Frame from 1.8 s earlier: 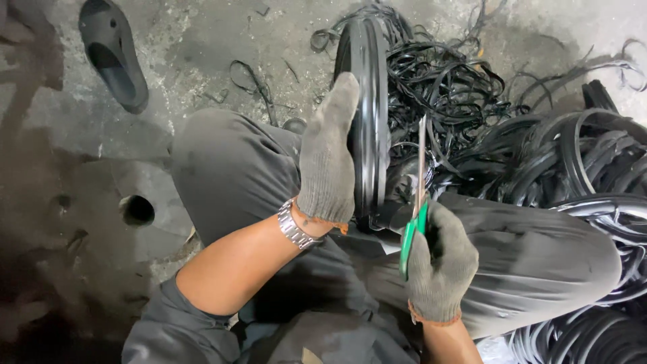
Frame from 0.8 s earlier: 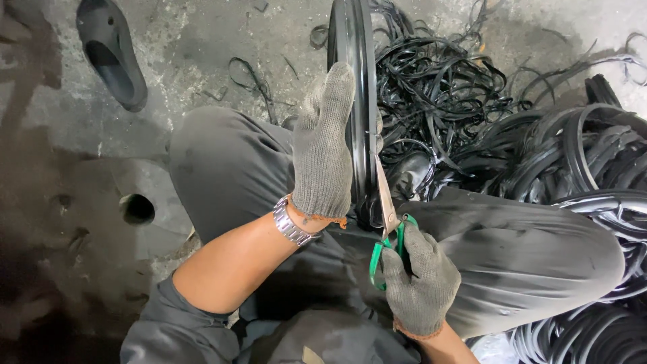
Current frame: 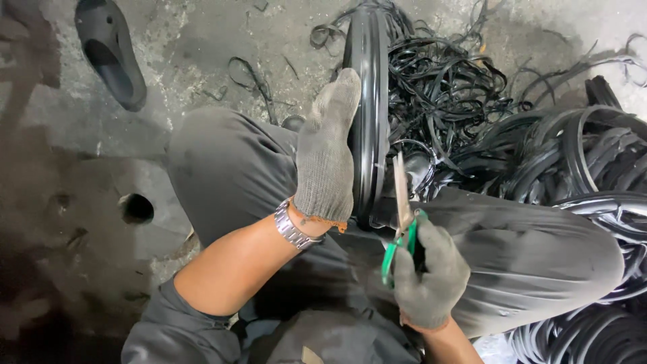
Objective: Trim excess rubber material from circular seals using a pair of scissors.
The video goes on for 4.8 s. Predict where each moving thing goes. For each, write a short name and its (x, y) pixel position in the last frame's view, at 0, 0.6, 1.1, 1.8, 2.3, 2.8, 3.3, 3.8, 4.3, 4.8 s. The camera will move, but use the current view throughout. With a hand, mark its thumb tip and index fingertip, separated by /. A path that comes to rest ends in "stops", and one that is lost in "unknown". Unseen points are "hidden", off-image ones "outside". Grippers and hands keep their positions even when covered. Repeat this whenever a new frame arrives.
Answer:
black rubber ring seal: (369, 115) (353, 115) (353, 112) (361, 114) (365, 114) (361, 114) (356, 114) (348, 109) (338, 107) (343, 105)
green-handled scissors: (404, 220) (390, 225) (389, 222) (411, 213) (416, 175) (437, 134) (396, 219) (389, 218) (383, 214) (384, 207)
left hand: (343, 85)/(356, 74) (328, 78)/(351, 78) (332, 80)/(354, 78) (341, 86)/(353, 76) (351, 87)/(367, 92) (344, 86)/(361, 85) (334, 82)/(355, 76) (322, 84)/(341, 73) (310, 87)/(327, 65) (320, 76)/(343, 68)
right hand: (405, 242)/(417, 215) (387, 251)/(406, 226) (384, 246)/(405, 223) (411, 236)/(422, 212) (379, 175)/(396, 164) (435, 157)/(451, 146) (394, 242)/(411, 217) (385, 243)/(407, 220) (381, 241)/(400, 215) (382, 240)/(404, 212)

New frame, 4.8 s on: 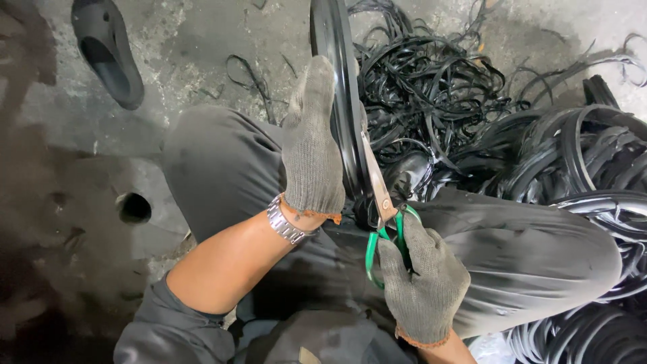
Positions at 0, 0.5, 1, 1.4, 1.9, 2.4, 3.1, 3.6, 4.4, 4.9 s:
black rubber ring seal: (345, 105) (371, 113) (360, 125) (352, 114) (352, 116) (348, 114) (370, 120) (357, 119) (357, 116) (368, 118)
green-handled scissors: (385, 208) (413, 176) (407, 198) (387, 231) (381, 226) (380, 220) (412, 202) (389, 236) (390, 228) (398, 212)
left hand: (322, 76)/(346, 68) (358, 100)/(369, 103) (335, 87)/(358, 91) (330, 79)/(352, 73) (330, 88)/(343, 71) (325, 89)/(333, 68) (354, 99)/(371, 93) (335, 88)/(353, 81) (338, 87)/(353, 83) (356, 98)/(372, 93)
right hand: (383, 241)/(406, 213) (411, 208)/(419, 181) (407, 224)/(415, 204) (382, 252)/(403, 229) (377, 251)/(397, 228) (375, 250)/(397, 225) (409, 226)/(424, 202) (387, 258)/(402, 234) (386, 253)/(405, 228) (395, 240)/(415, 214)

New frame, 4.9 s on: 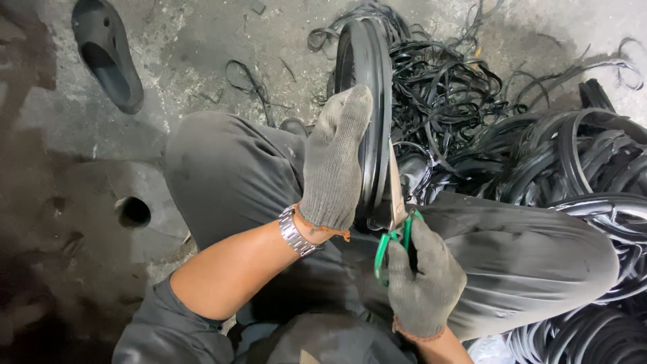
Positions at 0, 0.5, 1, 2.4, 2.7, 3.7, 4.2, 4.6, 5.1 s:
black rubber ring seal: (370, 121) (362, 121) (356, 120) (378, 127) (383, 125) (361, 119) (379, 127) (366, 126) (350, 116)
green-handled scissors: (398, 214) (400, 231) (389, 227) (443, 165) (458, 160) (404, 230) (451, 192) (436, 189) (398, 233)
left hand: (359, 101)/(373, 96) (341, 93)/(355, 81) (336, 92)/(348, 79) (372, 111)/(384, 123) (373, 112)/(384, 123) (337, 98)/(347, 83) (371, 110)/(388, 117) (348, 102)/(369, 98) (324, 86)/(356, 89)
right hand: (395, 242)/(415, 216) (397, 252)/(412, 230) (384, 251)/(403, 227) (383, 191)/(401, 185) (418, 171)/(423, 175) (383, 247)/(404, 233) (389, 201)/(403, 201) (412, 210)/(437, 196) (394, 256)/(415, 235)

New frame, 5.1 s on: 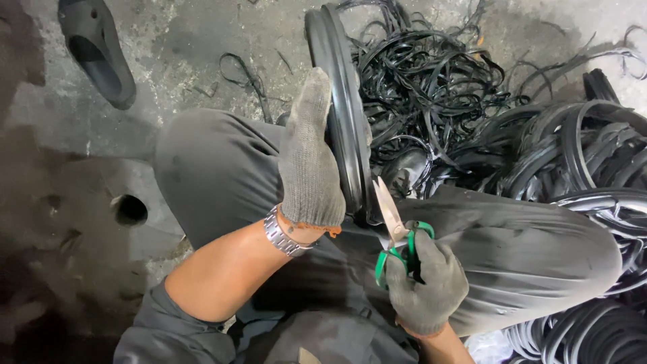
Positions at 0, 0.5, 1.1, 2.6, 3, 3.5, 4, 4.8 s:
black rubber ring seal: (345, 111) (349, 111) (348, 106) (375, 117) (362, 113) stops
green-handled scissors: (396, 231) (393, 227) (389, 221) (421, 198) (395, 233) (391, 229) (392, 222) (393, 215)
left hand: (316, 80)/(351, 83) (319, 81)/(351, 77) (318, 91)/(327, 59) (354, 95)/(371, 86) (342, 83)/(366, 93) (334, 83)/(366, 87) (340, 90)/(358, 83) (341, 92)/(357, 85)
right hand: (393, 253)/(414, 232) (386, 251)/(413, 227) (385, 250)/(408, 225) (423, 220)/(419, 205) (391, 255)/(408, 234) (385, 252)/(407, 227) (383, 249)/(410, 223) (390, 247)/(414, 220)

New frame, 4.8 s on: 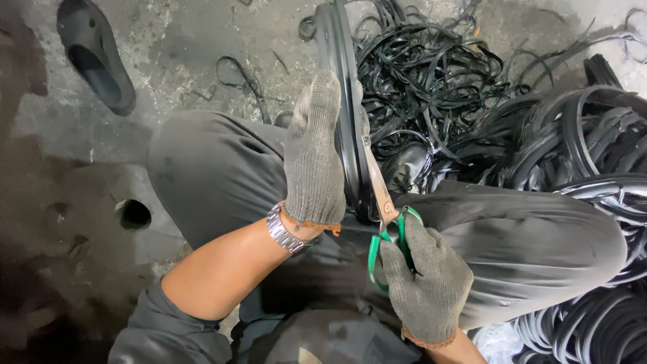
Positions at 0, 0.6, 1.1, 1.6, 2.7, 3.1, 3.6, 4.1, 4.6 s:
black rubber ring seal: (347, 107) (368, 112) (371, 126) (350, 119) (356, 120) (348, 123) (346, 118) (359, 120) (350, 114)
green-handled scissors: (387, 210) (406, 189) (421, 194) (387, 229) (404, 224) (391, 228) (389, 231) (393, 214) (393, 223)
left hand: (327, 91)/(343, 82) (358, 108)/(371, 114) (353, 105)/(369, 99) (329, 82)/(358, 87) (335, 97)/(346, 81) (325, 87)/(351, 83) (323, 79)/(357, 84) (340, 98)/(355, 85) (325, 92)/(345, 78)
right hand: (386, 243)/(408, 215) (405, 220)/(423, 192) (420, 220)/(430, 197) (386, 252)/(400, 229) (404, 246)/(417, 218) (390, 253)/(406, 227) (385, 253)/(402, 230) (391, 240)/(408, 214) (393, 249)/(408, 224)

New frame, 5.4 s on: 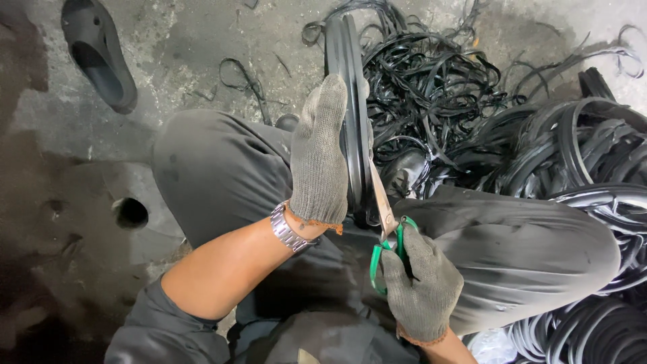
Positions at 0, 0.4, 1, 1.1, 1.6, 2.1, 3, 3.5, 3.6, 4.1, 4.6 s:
black rubber ring seal: (353, 117) (367, 118) (357, 124) (354, 118) (348, 121) (344, 118) (353, 118) (369, 127) (373, 130) (358, 108) (357, 88)
green-handled scissors: (388, 222) (397, 206) (400, 225) (395, 230) (385, 227) (382, 230) (384, 218) (422, 191) (423, 192) (428, 177) (389, 108)
left hand: (332, 99)/(345, 82) (354, 105)/(369, 102) (334, 89)/(367, 100) (332, 85)/(366, 97) (324, 83)/(360, 92) (322, 78)/(357, 92) (336, 82)/(369, 100) (355, 106)/(374, 107) (357, 111)/(374, 103) (366, 99)/(364, 121) (300, 66)/(334, 89)
right hand: (386, 252)/(404, 225) (395, 236)/(413, 209) (401, 250)/(412, 224) (393, 252)/(407, 226) (383, 251)/(395, 229) (385, 255)/(388, 223) (382, 246)/(400, 220) (422, 212)/(426, 194) (422, 211)/(423, 195) (420, 190)/(418, 190) (391, 120)/(366, 105)

